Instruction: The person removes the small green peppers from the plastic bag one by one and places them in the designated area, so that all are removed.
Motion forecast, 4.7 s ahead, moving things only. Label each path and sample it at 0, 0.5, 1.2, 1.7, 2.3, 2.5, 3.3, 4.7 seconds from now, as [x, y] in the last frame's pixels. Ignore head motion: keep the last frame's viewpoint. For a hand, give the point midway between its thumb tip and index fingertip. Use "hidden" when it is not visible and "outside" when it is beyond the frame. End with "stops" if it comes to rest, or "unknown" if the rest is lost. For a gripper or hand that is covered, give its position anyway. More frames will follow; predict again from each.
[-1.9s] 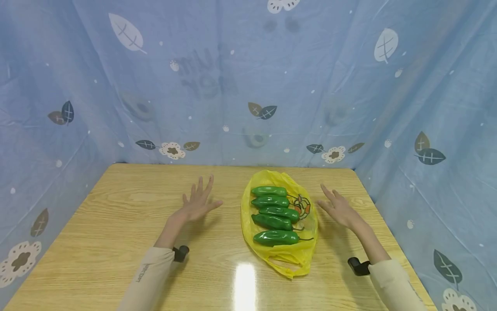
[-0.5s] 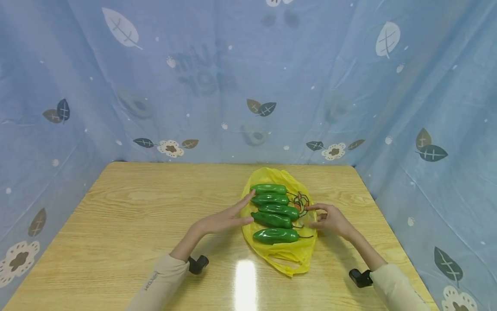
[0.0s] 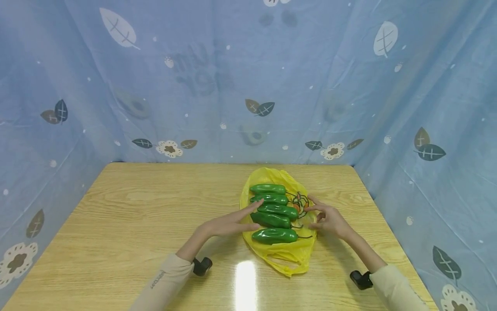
green pepper: [275, 236] [275, 236] [275, 236] [278, 235] [277, 236] [277, 236] [262, 230] [224, 219]
left hand: [263, 213] [266, 228] [273, 238] [275, 240] [276, 241] [275, 241] [260, 233] [220, 219]

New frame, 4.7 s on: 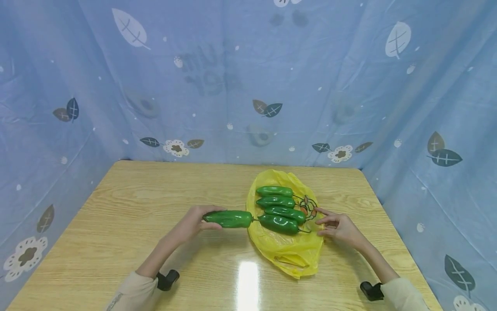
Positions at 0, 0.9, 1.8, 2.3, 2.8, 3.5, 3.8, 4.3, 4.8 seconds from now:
green pepper: [229, 219] [228, 185] [222, 167] [224, 172] [224, 177] stops
left hand: [225, 220] [223, 186] [219, 168] [221, 173] [221, 176] [218, 173] [215, 169] [221, 172] [226, 183]

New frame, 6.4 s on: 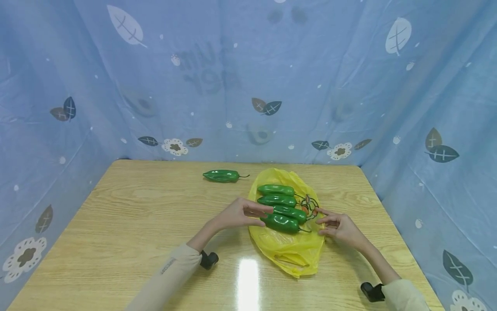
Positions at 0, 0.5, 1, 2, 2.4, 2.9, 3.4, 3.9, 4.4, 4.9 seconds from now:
green pepper: [280, 223] [280, 223] [281, 223] [282, 226] [282, 225] [282, 217] [260, 211] [245, 222] [239, 240] [231, 233]
left hand: [270, 219] [281, 222] [281, 224] [278, 227] [279, 227] [276, 220] [257, 213] [242, 223] [235, 241] [227, 233]

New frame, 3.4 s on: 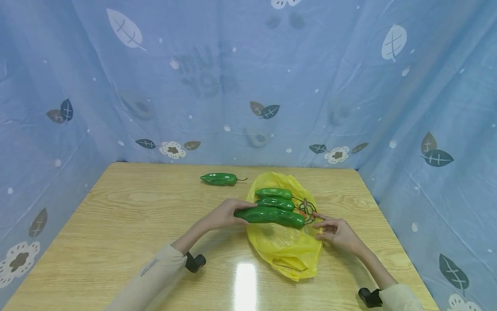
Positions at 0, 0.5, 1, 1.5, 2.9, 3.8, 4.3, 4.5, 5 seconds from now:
green pepper: [258, 214] [242, 225] [236, 243] [229, 236] [214, 203] [219, 197] [219, 195] stops
left hand: [255, 216] [240, 226] [233, 244] [225, 237] [210, 204] [216, 197] [216, 195] [214, 193] [212, 192]

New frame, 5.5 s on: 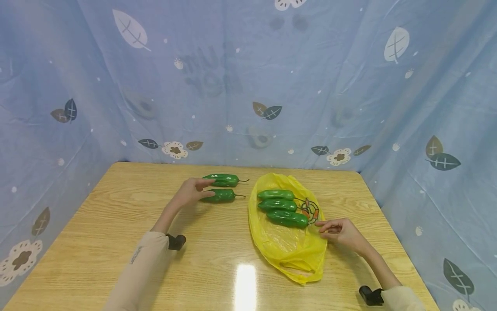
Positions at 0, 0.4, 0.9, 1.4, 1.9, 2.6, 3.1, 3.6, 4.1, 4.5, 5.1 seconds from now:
left hand: [215, 187] [223, 192] [230, 204] [242, 220] [267, 225] [282, 230] [286, 217] [285, 217] [287, 222] stops

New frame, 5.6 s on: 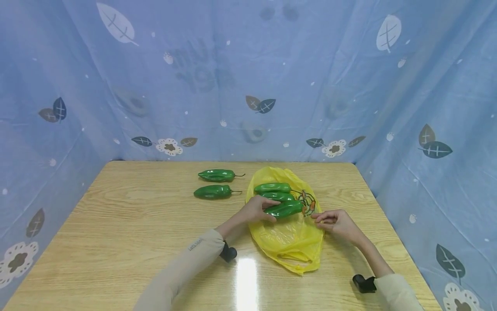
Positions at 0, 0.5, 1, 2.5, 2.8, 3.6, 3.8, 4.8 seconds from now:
green pepper: [284, 209] [261, 188] [250, 193] [235, 250] [234, 251] [224, 237] [222, 232] [225, 210]
left hand: [280, 213] [258, 191] [247, 195] [232, 252] [231, 253] [221, 239] [219, 234] [221, 212]

